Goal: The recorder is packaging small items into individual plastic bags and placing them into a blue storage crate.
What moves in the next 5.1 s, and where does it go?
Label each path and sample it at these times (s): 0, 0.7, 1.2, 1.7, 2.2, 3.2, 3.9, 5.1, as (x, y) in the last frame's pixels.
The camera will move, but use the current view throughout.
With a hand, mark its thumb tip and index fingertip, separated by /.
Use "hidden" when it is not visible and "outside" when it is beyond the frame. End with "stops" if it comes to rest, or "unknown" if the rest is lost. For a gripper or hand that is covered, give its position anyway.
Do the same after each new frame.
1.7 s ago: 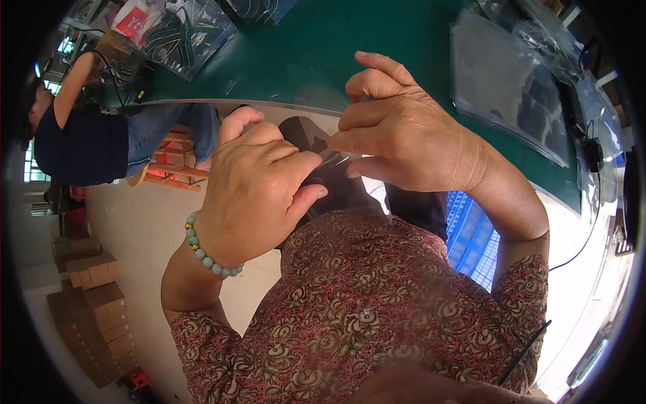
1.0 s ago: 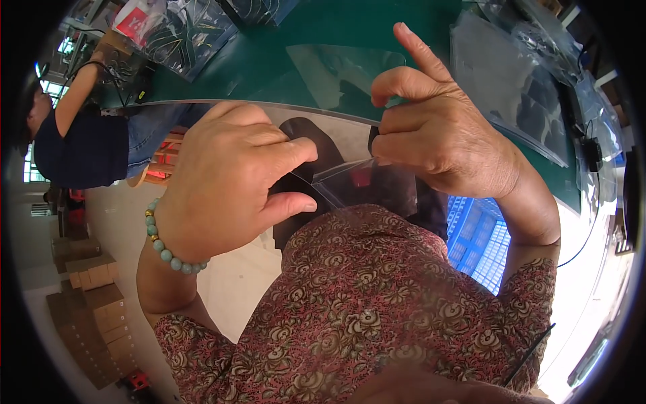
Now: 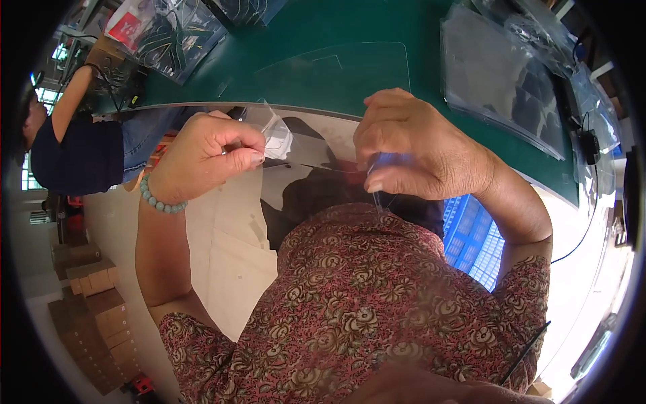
clear plastic folding box: (333, 131) (330, 127) (314, 139) (321, 144) (321, 143) (262, 154) (281, 163) (281, 163)
left hand: (254, 164)/(255, 159) (247, 183)/(251, 149) (266, 195)/(258, 171) (278, 186)/(279, 163) (279, 196)/(272, 195) (222, 219)/(210, 207) (262, 173)/(258, 151) (256, 193)/(268, 182)
right hand: (369, 177)/(373, 166) (383, 156)/(370, 145) (377, 180)/(365, 152) (375, 184)/(360, 162) (377, 174)/(375, 166) (349, 173)/(347, 159) (326, 169)/(303, 136) (342, 187)/(319, 173)

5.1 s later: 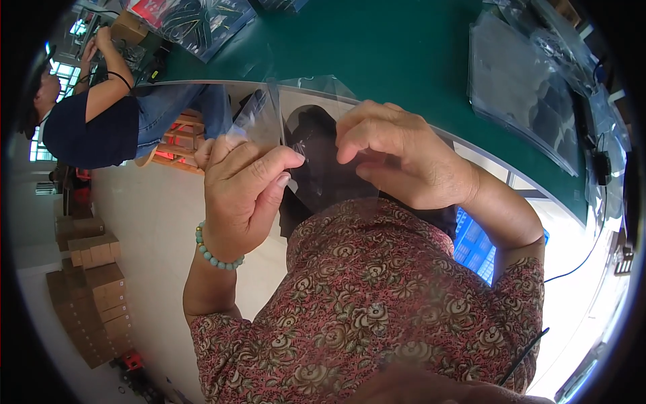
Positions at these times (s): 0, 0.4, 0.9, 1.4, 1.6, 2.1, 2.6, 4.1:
clear plastic folding box: (308, 146) (305, 142) (302, 149) (303, 142) (294, 144) (317, 161) (357, 151) (360, 162)
left hand: (280, 173)/(293, 163) (298, 184)/(294, 158) (296, 190)/(294, 164) (298, 205)/(296, 197) (280, 235)/(237, 221) (244, 177)/(240, 156) (298, 204)/(297, 143) (333, 209)/(318, 205)
right hand: (362, 175)/(344, 159) (352, 177)/(331, 156) (345, 188)/(331, 160) (349, 186)/(341, 179) (356, 188)/(350, 177) (405, 159)/(392, 149) (414, 156)/(405, 116) (409, 197)/(403, 185)

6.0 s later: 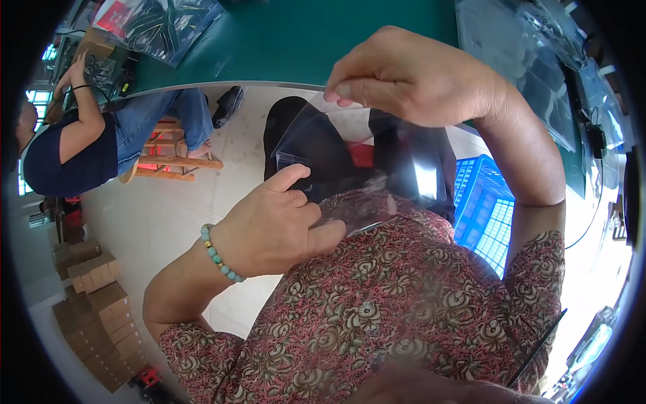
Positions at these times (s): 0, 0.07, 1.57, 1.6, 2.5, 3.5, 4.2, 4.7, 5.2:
clear plastic folding box: (353, 162) (362, 156) (346, 127) (348, 126) (370, 127) (347, 111) (342, 141) (347, 133) (346, 128)
left hand: (322, 240)/(322, 228) (319, 239)/(325, 231) (294, 157)/(312, 149) (287, 161)/(304, 154) (278, 225)/(287, 226) (375, 110)/(367, 59) (375, 137)/(348, 99) (375, 122)/(372, 102) (361, 88)/(347, 73)
right hand: (351, 102)/(341, 96) (341, 77)/(338, 85) (346, 57)/(363, 53) (348, 55)/(363, 52) (395, 43)/(391, 61) (368, 39)/(374, 34) (385, 61)/(375, 73) (396, 56)/(389, 65) (404, 68)/(403, 78)

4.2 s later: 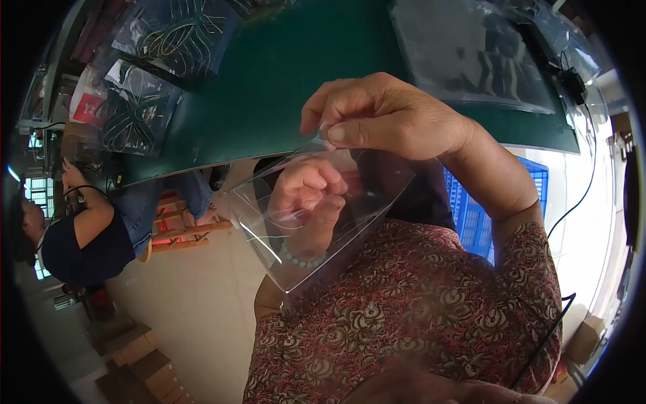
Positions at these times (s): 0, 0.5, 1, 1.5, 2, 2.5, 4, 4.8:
clear plastic folding box: (318, 212) (319, 210) (317, 207) (313, 201) (324, 206) (325, 211) (506, 225) (481, 239)
left hand: (345, 195)/(313, 174) (343, 180)/(333, 168) (321, 160)/(306, 149) (324, 163)/(322, 148) (334, 166)/(338, 151) (346, 176)/(342, 156) (409, 149)/(410, 138) (428, 160)/(430, 148)
right hand: (331, 135)/(328, 144) (337, 131)/(335, 138) (348, 139)/(350, 146) (341, 151)/(331, 148) (362, 181)/(347, 155) (353, 182)/(353, 166) (495, 253)/(495, 256) (475, 238)/(478, 236)

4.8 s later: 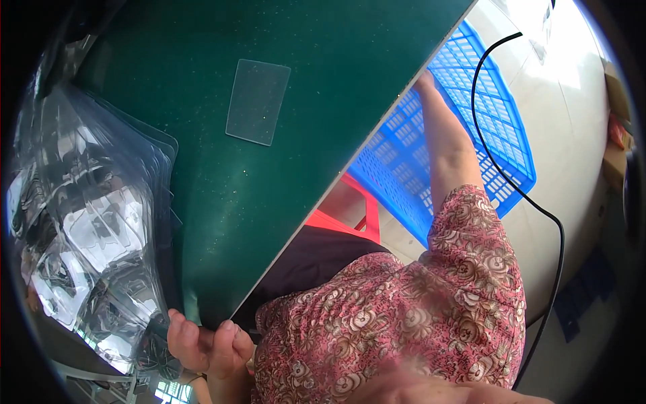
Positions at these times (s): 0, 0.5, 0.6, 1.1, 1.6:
clear plastic folding box: (396, 116) (364, 101) stops
blue plastic crate: (439, 146) (439, 146) (439, 146) (417, 103) (423, 100)
left hand: (227, 334)/(217, 323) (231, 309)/(226, 305) (235, 306)/(230, 300) (280, 272)/(270, 257) (295, 258)/(289, 246)
right hand: (403, 69)/(404, 61) (360, 60)/(382, 45) (346, 66)/(365, 48) (291, 128)/(280, 105) (298, 110)/(285, 89)

